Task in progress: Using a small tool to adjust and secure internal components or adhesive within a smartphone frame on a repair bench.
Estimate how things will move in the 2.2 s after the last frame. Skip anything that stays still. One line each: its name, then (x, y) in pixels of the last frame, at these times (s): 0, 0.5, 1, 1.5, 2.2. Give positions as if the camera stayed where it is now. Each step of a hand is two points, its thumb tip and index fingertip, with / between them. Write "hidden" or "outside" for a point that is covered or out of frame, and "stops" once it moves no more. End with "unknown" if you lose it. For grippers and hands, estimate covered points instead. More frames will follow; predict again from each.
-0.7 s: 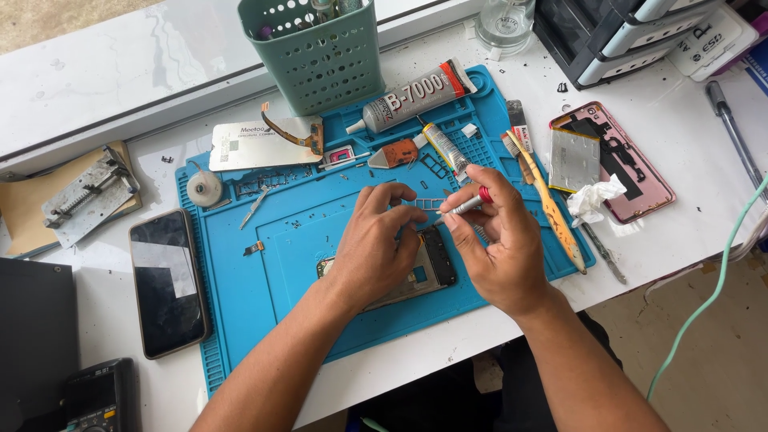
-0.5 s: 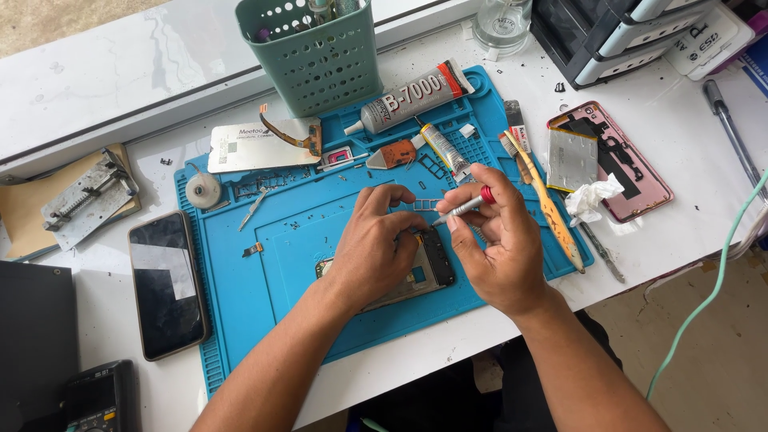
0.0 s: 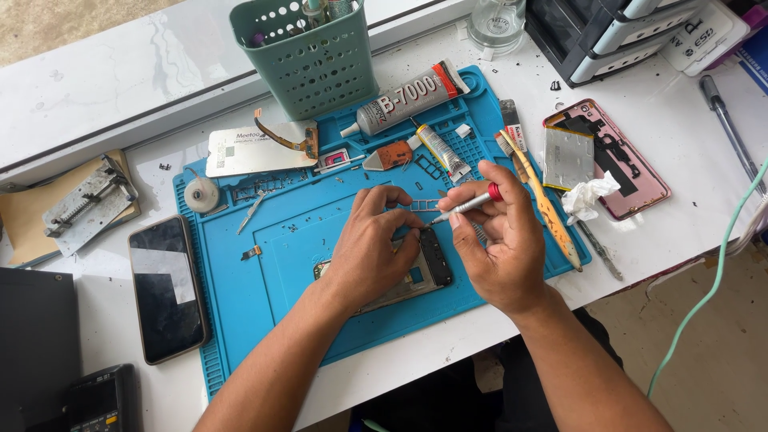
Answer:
silver precision screwdriver with red cap: (469, 205) (474, 204) (446, 201) (448, 202) (463, 200)
left hand: (411, 234)/(418, 227) (412, 228)/(413, 227) (328, 195)/(333, 196) (284, 223)/(291, 214) (398, 230)/(414, 212)
right hand: (456, 220)/(483, 165) (461, 219)/(485, 163) (428, 216)/(430, 172) (440, 210)/(441, 168) (451, 212)/(460, 170)

